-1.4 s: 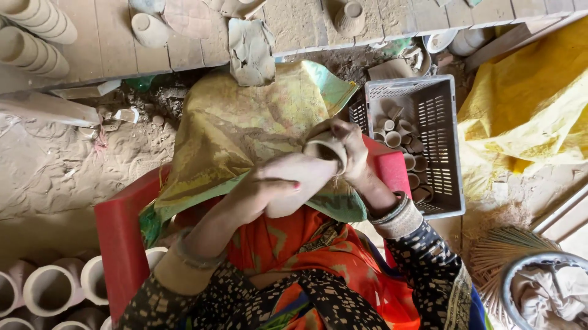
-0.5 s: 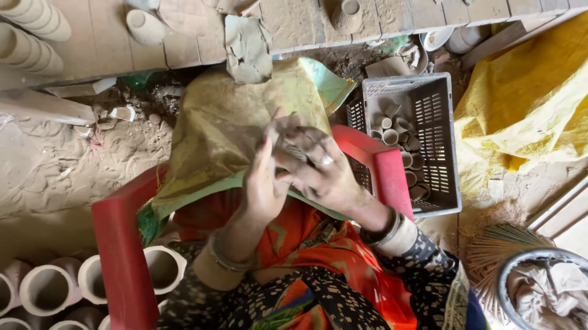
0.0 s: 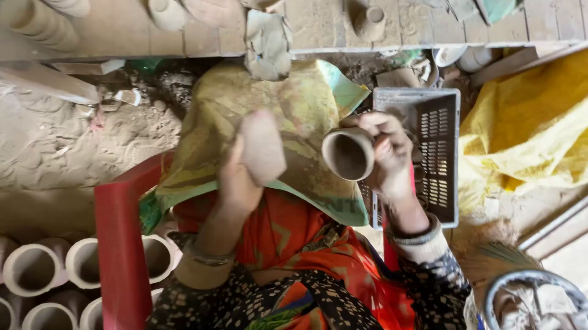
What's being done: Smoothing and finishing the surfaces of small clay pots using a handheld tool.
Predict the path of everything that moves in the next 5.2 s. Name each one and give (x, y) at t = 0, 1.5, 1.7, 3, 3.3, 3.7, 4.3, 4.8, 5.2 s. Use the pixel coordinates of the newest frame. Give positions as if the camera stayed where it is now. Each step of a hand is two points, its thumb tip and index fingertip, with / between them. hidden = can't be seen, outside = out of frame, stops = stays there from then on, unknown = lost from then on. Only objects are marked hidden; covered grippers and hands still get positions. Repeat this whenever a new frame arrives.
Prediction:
pinkish sandpaper piece: (263, 147) (269, 158) (264, 159) hidden hidden (349, 218) (306, 205) (180, 154) (184, 143)
small clay cup: (348, 153) (343, 147) (345, 150) (336, 161) (348, 166) (362, 158) (387, 145) (402, 137) (412, 132)
left hand: (240, 135)/(259, 121) (247, 160)/(265, 142) (240, 160)/(256, 143) (331, 200)/(349, 154) (339, 216)/(373, 173) (331, 227)/(368, 186) (294, 213)/(319, 169) (169, 145)/(164, 107) (160, 137)/(165, 113)
right hand: (369, 146)/(353, 128) (359, 112)/(330, 134) (363, 109)/(333, 136) (350, 124)/(321, 150) (352, 125)/(336, 162) (384, 113)/(366, 140) (464, 145)/(430, 123) (440, 94)/(422, 88) (220, 51)/(225, 45)

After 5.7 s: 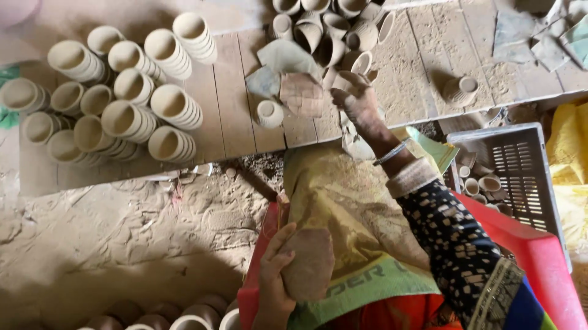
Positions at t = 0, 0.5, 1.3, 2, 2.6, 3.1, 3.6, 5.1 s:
pinkish sandpaper piece: (309, 263) (305, 261) (342, 261) (344, 278) (448, 299) (419, 315) outside outside
small clay cup: (356, 66) (372, 92) (370, 246) (422, 262) hidden hidden hidden hidden
left hand: (291, 255)/(294, 226) (289, 253)/(294, 226) (332, 281)/(316, 245) (338, 299)/(303, 272) outside/(426, 286) (409, 323)/(405, 297) outside/(414, 285) outside/(441, 320)
right hand: (333, 91)/(343, 70) (398, 101)/(395, 99) (393, 223)/(357, 228) (416, 225)/(402, 257) (410, 236)/(388, 242) (391, 283)/(372, 258) (413, 273)/(380, 258) (403, 310)/(406, 298)

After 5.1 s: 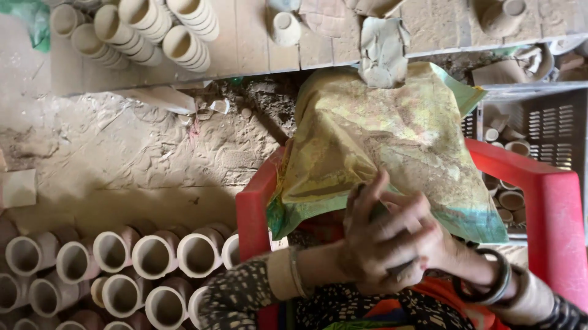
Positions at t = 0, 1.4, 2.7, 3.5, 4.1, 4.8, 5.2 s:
pinkish sandpaper piece: (384, 225) hidden (448, 246) (390, 164) (389, 154) (465, 124) (458, 126)
small clay cup: hidden hidden hidden (375, 194) (455, 156) hidden hidden
left hand: (409, 235)/(419, 203) (424, 228)/(439, 192) (445, 229)/(465, 190) (396, 182)/(409, 162) (382, 149)/(405, 114) (493, 167)/(503, 130) (493, 153)/(502, 114)
right hand: (391, 225)/(396, 218) (368, 196)/(372, 188) (397, 174)/(409, 178) (365, 194)/(373, 188) (475, 137)/(440, 149) (418, 160)/(415, 140) (421, 148)/(407, 135)

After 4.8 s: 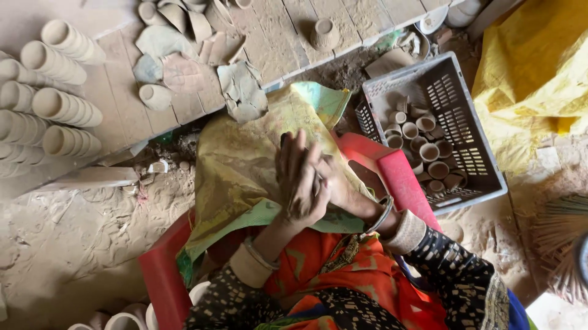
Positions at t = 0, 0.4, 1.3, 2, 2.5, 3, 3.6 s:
pinkish sandpaper piece: (287, 151) (291, 151) hidden (290, 154) (280, 141) hidden hidden
small clay cup: hidden hidden (320, 176) (319, 174) (318, 170) (316, 163) hidden
left hand: (326, 179)/(320, 145) (330, 163)/(321, 129) (310, 151)/(309, 118) (304, 178)/(305, 144) (307, 173)/(303, 136) (325, 188)/(325, 152) (300, 180)/(307, 154)
right hand: (308, 177)/(303, 159) (319, 161)/(309, 152) (331, 164)/(326, 150) (325, 151)/(305, 155) (316, 158)/(311, 155) (312, 155)/(305, 149) (296, 157)/(289, 152)

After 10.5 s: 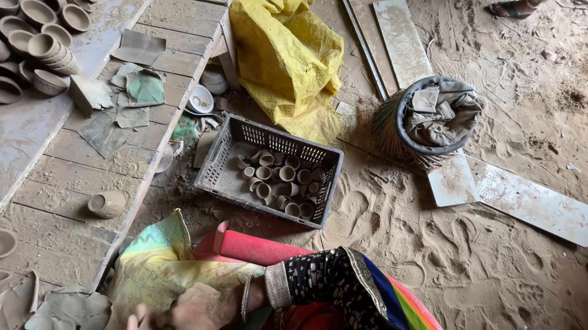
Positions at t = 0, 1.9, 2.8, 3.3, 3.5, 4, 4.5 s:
pinkish sandpaper piece: hidden hidden outside outside outside (168, 303) outside
small clay cup: hidden hidden outside (152, 307) (158, 295) (155, 321) (153, 320)

